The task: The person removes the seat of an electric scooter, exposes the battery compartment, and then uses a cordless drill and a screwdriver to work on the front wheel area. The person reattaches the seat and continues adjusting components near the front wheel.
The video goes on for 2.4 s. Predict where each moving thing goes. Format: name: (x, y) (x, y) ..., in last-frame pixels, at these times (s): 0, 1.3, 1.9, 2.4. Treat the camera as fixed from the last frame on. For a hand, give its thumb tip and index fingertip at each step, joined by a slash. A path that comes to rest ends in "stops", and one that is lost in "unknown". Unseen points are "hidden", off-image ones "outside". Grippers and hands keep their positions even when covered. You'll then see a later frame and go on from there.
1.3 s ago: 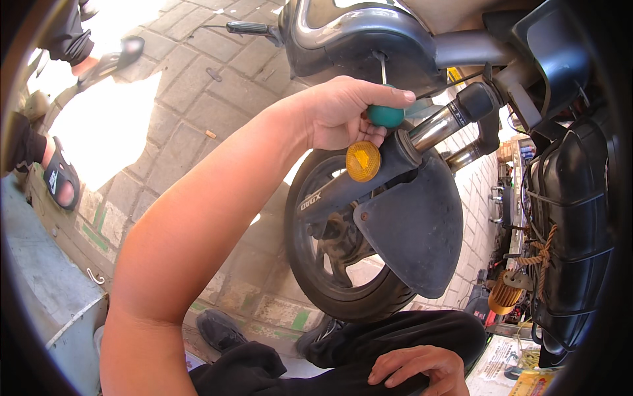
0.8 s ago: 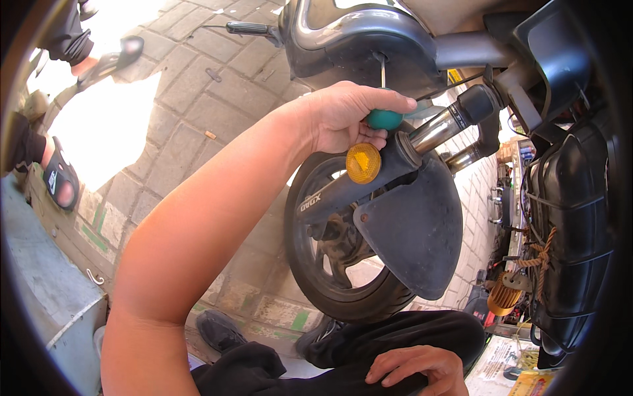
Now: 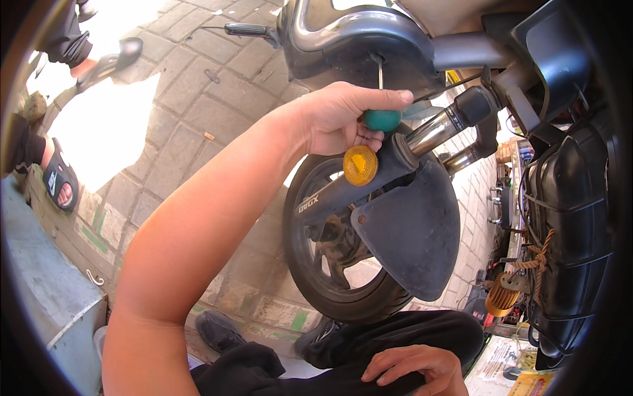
left hand: (405, 99)/(395, 112) (394, 111)/(384, 115) (405, 102)/(395, 114) (411, 110)/(399, 113)

